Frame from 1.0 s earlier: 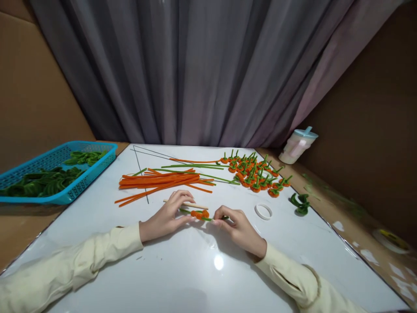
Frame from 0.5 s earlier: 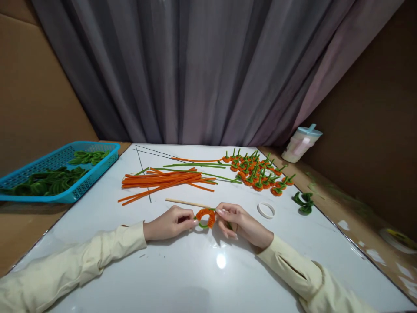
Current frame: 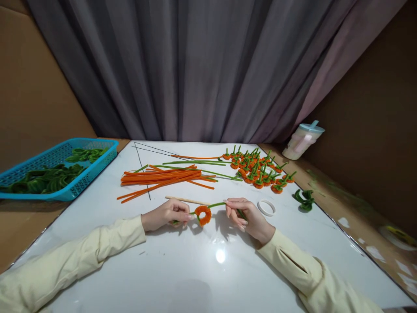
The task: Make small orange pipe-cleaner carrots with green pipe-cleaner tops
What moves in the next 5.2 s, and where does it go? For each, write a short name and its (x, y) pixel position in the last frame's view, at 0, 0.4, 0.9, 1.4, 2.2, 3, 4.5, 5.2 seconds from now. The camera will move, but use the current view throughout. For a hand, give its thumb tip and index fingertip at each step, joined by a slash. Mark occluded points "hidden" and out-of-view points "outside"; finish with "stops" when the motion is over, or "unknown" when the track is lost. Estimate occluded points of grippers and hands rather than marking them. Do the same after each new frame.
orange pipe-cleaner coil on a green pipe cleaner: (203, 214) (203, 219) (202, 213) (204, 222) (191, 213) (190, 211) (196, 208) (197, 208)
left hand: (194, 217)/(183, 224) (194, 218)/(182, 220) (191, 215)/(180, 220) (202, 213)/(209, 226) (189, 213)/(193, 217) (200, 208)/(198, 216) (199, 206)/(199, 203) (196, 213)/(196, 206)
right hand: (225, 204)/(229, 217) (215, 221)/(213, 227) (217, 210)/(220, 226) (217, 210)/(213, 221) (212, 207)/(203, 204) (210, 206)/(202, 203) (207, 215)/(204, 215) (210, 210)/(203, 211)

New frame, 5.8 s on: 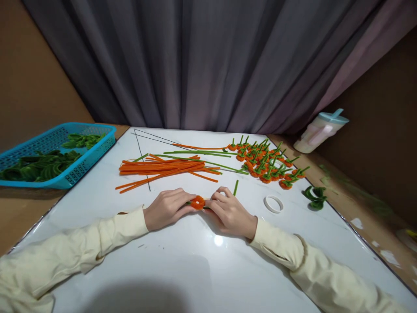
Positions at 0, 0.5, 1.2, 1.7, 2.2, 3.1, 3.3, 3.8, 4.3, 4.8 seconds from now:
orange pipe-cleaner coil on a green pipe cleaner: (197, 203) (199, 203) (200, 198) (202, 199) (204, 206) (204, 199) (203, 201) (204, 200) (206, 191) (213, 182)
thin wooden stick: (198, 197) (198, 197) (198, 197) (198, 197) (198, 197) (187, 203) (179, 234) (179, 234) (217, 248) (191, 196)
left hand: (195, 209)/(198, 200) (193, 210)/(198, 205) (192, 204)/(197, 201) (190, 205)/(201, 201) (194, 206)/(201, 205) (194, 194)/(192, 202) (191, 194)/(195, 202) (190, 184)/(193, 191) (210, 259)/(214, 230) (176, 205)/(194, 199)
right hand: (206, 209)/(203, 208) (208, 210)/(202, 211) (213, 206)/(204, 204) (211, 206)/(206, 200) (200, 210)/(195, 201) (195, 203)/(194, 200) (193, 206)/(195, 204) (199, 199)/(200, 199) (204, 188)/(202, 190) (216, 184)/(212, 179)

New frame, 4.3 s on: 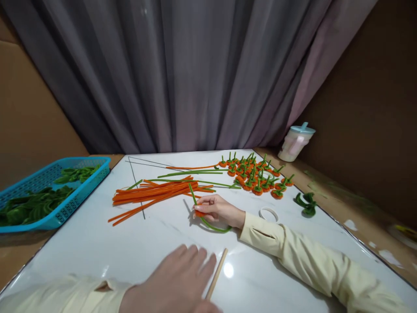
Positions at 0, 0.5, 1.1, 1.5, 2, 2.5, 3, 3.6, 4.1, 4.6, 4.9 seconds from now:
orange pipe-cleaner coil on a green pipe cleaner: (199, 211) (206, 202) (198, 208) (196, 218) (199, 226) (198, 219) (199, 220) (194, 217) (195, 209) (193, 210) (196, 208)
thin wooden stick: (216, 275) (186, 219) (164, 204) stops
left hand: (210, 289)/(211, 254) (171, 231)/(190, 222) (197, 214)/(194, 218) (197, 203)/(188, 223) (196, 211)/(183, 231) (184, 215)/(191, 223) (198, 212)/(194, 219) (193, 209)/(194, 215) (186, 186)/(188, 199) (196, 213)/(202, 204) (192, 215)/(201, 204)
right hand: (197, 209)/(196, 211) (209, 203)/(204, 198) (198, 208)/(201, 203) (196, 217)/(194, 213) (200, 228)/(198, 221) (195, 218)/(196, 217) (197, 217)/(198, 210) (195, 218)/(187, 215) (197, 211)/(194, 208) (199, 204)/(204, 206) (201, 192)/(201, 210)

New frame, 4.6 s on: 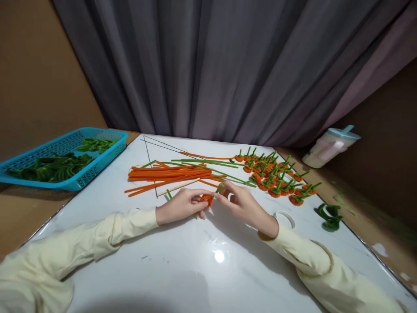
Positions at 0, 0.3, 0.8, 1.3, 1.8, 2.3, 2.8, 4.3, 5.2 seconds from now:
orange pipe-cleaner coil on a green pipe cleaner: (207, 200) (210, 198) (208, 199) (210, 195) (212, 203) (215, 202) (215, 205) (210, 199) (210, 202)
right hand: (215, 195)/(219, 197) (220, 183)/(217, 201) (207, 208)/(212, 219) (213, 199)/(212, 209) (214, 209)/(215, 222) (215, 201)/(214, 217) (212, 202)/(211, 218) (215, 207)/(214, 215) (213, 208)/(213, 216)

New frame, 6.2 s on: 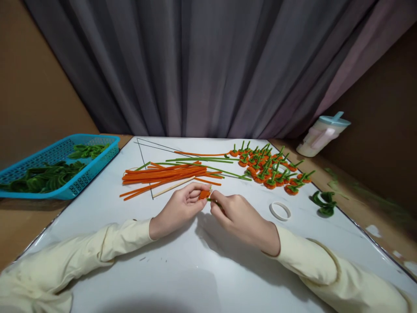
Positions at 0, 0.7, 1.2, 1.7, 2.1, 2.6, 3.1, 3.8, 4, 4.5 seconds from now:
orange pipe-cleaner coil on a green pipe cleaner: (205, 195) (204, 197) (206, 196) (213, 207) (212, 203) (204, 190) (205, 194) (203, 201) (201, 201) (203, 206)
left hand: (209, 199)/(210, 192) (208, 202)/(208, 195) (203, 207)/(210, 185) (202, 213)/(220, 198) (205, 211)/(219, 194) (204, 196)/(210, 185) (206, 201)/(211, 190) (209, 214)/(208, 198) (209, 206)/(203, 207) (205, 197)/(202, 199)
right hand: (214, 204)/(211, 206) (223, 216)/(217, 218) (204, 215)/(198, 213) (212, 203)/(212, 218) (209, 213)/(214, 225) (209, 209)/(216, 206) (212, 203)/(211, 210) (208, 196)/(212, 214) (208, 196)/(215, 213) (207, 198)/(207, 203)

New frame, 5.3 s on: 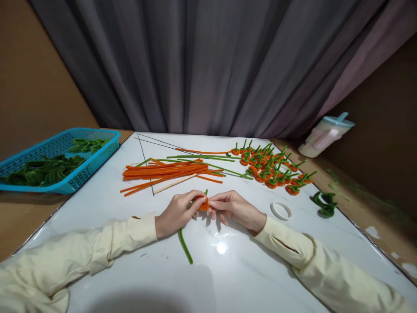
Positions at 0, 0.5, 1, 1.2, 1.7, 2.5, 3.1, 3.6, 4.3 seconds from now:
left hand: (205, 201)/(207, 202) (205, 200)/(206, 202) (206, 199)/(203, 205) (206, 199)/(203, 205) (206, 198)/(203, 206) (206, 198)/(202, 204) (206, 202)/(203, 207) (206, 197)/(203, 203) (201, 185)/(206, 202)
right hand: (209, 203)/(205, 209) (208, 204)/(207, 213) (209, 205)/(206, 211) (207, 204)/(208, 214) (206, 205)/(208, 215) (207, 202)/(206, 211) (204, 205)/(206, 213) (207, 202)/(205, 208) (207, 209)/(204, 197)

